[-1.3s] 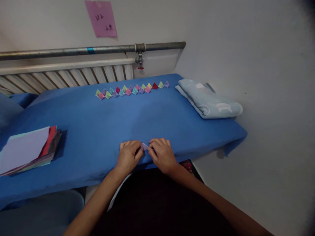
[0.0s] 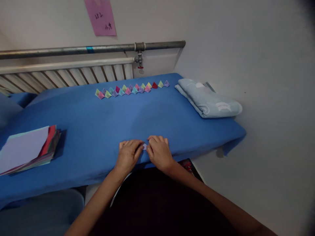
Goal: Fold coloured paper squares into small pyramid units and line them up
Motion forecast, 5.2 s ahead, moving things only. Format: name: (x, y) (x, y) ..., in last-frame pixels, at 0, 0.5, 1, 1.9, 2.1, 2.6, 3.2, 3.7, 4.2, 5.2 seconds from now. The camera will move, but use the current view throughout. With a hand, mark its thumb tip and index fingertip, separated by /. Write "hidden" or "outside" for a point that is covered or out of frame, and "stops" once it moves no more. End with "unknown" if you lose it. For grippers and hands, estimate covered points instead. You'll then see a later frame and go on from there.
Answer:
right hand: (149, 144)/(147, 145) (151, 143)/(151, 147) (151, 145)/(151, 148) (147, 147)/(144, 149) (147, 147)/(144, 149) (144, 147)/(145, 149) (145, 147)/(145, 149) (152, 146)/(152, 146) (152, 146)/(152, 146) (153, 142)/(153, 140)

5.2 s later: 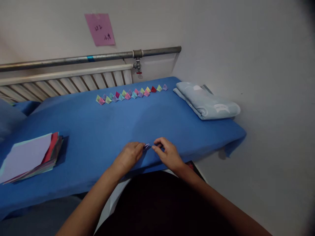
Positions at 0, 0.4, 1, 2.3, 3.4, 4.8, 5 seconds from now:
small lavender folded paper: (147, 146) (144, 142) (142, 141) (141, 149) (142, 150) (143, 154) (143, 155)
left hand: (143, 149)/(145, 148) (141, 145)/(144, 143) (139, 143)/(141, 138) (145, 152)/(139, 143) (147, 154)/(142, 158) (145, 158)/(140, 164) (146, 158)/(141, 165)
right hand: (153, 146)/(153, 144) (145, 145)/(144, 139) (145, 142)/(141, 139) (142, 145)/(141, 148) (144, 149)/(150, 155) (143, 148)/(147, 153) (141, 149)/(146, 155)

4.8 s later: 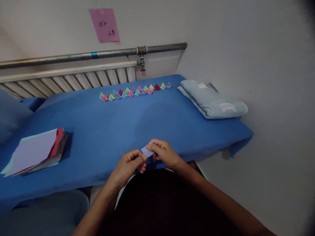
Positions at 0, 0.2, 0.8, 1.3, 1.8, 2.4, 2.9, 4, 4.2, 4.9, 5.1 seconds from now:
left hand: (149, 155)/(144, 162) (150, 156)/(145, 162) (147, 153)/(144, 159) (140, 157)/(146, 153) (143, 158)/(146, 154) (142, 155)/(144, 154) (143, 152)/(142, 155) (142, 149)/(140, 153) (141, 151)/(137, 152) stops
right hand: (147, 145)/(151, 151) (145, 146)/(150, 153) (147, 154)/(142, 153) (149, 159)/(143, 154) (148, 158)/(146, 156) (150, 155)/(148, 156) (148, 150)/(150, 155) (146, 150)/(150, 152) (145, 149)/(151, 151) (147, 151)/(151, 152) (148, 151)/(151, 152)

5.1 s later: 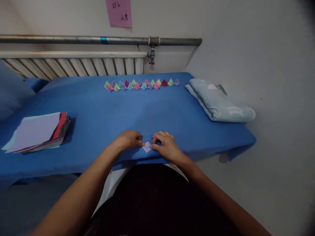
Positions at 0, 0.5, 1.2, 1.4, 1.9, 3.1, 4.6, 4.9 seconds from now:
left hand: (143, 144)/(138, 145) (143, 144)/(137, 145) (146, 149)/(150, 145) (148, 147)/(148, 147) (148, 145)/(151, 144) (150, 138)/(144, 139) (147, 147)/(151, 146) (148, 147)/(150, 146)
right hand: (150, 144)/(154, 145) (147, 142)/(153, 145) (149, 143)/(153, 144) (153, 144)/(156, 143) (157, 143)/(158, 141) (151, 142)/(153, 139) (153, 147)/(148, 144) (153, 147)/(151, 146)

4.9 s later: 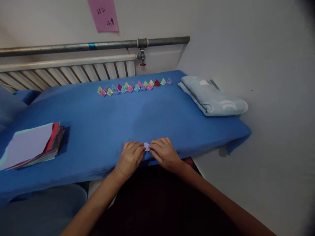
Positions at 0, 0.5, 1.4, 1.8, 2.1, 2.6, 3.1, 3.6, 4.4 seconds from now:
left hand: (144, 150)/(147, 148) (143, 145)/(144, 148) (143, 145)/(145, 144) (142, 153)/(147, 145) (141, 155)/(146, 146) (138, 158)/(144, 149) (140, 156)/(145, 147) (142, 158)/(145, 148) (145, 146)/(147, 149)
right hand: (150, 149)/(148, 149) (149, 144)/(151, 147) (149, 143)/(151, 145) (152, 151)/(148, 146) (151, 154)/(148, 145) (150, 156)/(148, 145) (149, 158)/(145, 146) (159, 156)/(146, 147) (155, 147)/(149, 148)

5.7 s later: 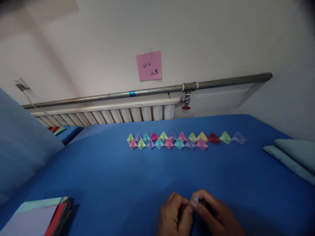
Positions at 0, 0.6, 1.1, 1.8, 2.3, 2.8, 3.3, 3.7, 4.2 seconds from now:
small lavender folded paper: (195, 200) (195, 204) (195, 203) (195, 204) (195, 205) (195, 206) (189, 201) stops
left hand: (189, 203)/(191, 213) (189, 206)/(192, 217) (190, 207)/(194, 217) (193, 210)/(196, 220) (195, 212)/(196, 220) unknown
right hand: (192, 199)/(193, 209) (192, 201)/(194, 212) (193, 203)/(194, 212) (193, 205)/(195, 212) (193, 207)/(195, 211) (194, 208)/(196, 212) (198, 196)/(191, 200) (194, 200)/(187, 197) (194, 201)/(189, 204)

